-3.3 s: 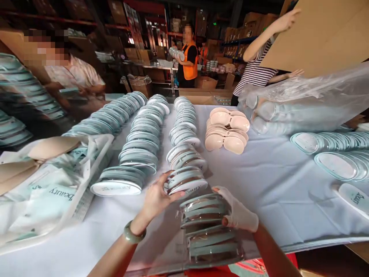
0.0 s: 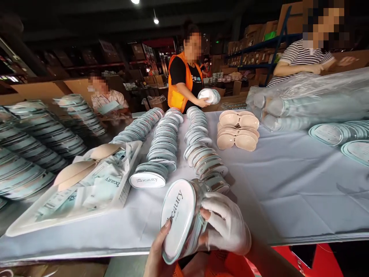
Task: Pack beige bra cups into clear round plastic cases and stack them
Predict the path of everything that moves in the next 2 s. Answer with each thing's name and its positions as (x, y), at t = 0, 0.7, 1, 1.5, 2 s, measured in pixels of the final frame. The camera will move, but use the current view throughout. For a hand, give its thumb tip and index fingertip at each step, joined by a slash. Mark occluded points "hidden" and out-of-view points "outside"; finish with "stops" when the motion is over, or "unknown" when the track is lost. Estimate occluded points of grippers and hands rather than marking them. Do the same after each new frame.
oval clear cases with white beauty label: (182, 219) (205, 237) (215, 251) (209, 257) (220, 219)
left hand: (172, 218)/(182, 212) (194, 254)/(194, 209) (196, 273)/(199, 209) (198, 263)/(200, 215) (219, 234)/(211, 208)
right hand: (198, 226)/(201, 212) (250, 219)/(248, 228) (261, 226)/(257, 233) (234, 233)/(242, 245) (230, 232)/(223, 199)

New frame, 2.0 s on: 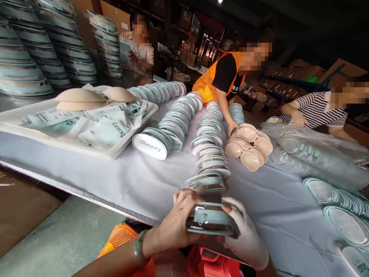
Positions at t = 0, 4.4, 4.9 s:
stack of clear cases with beige bra cups: hidden (73, 63) (85, 67)
left hand: (202, 233)/(204, 205) (68, 72)/(70, 77) (71, 109)/(85, 115)
right hand: (219, 237)/(223, 204) (48, 27)/(59, 18) unknown

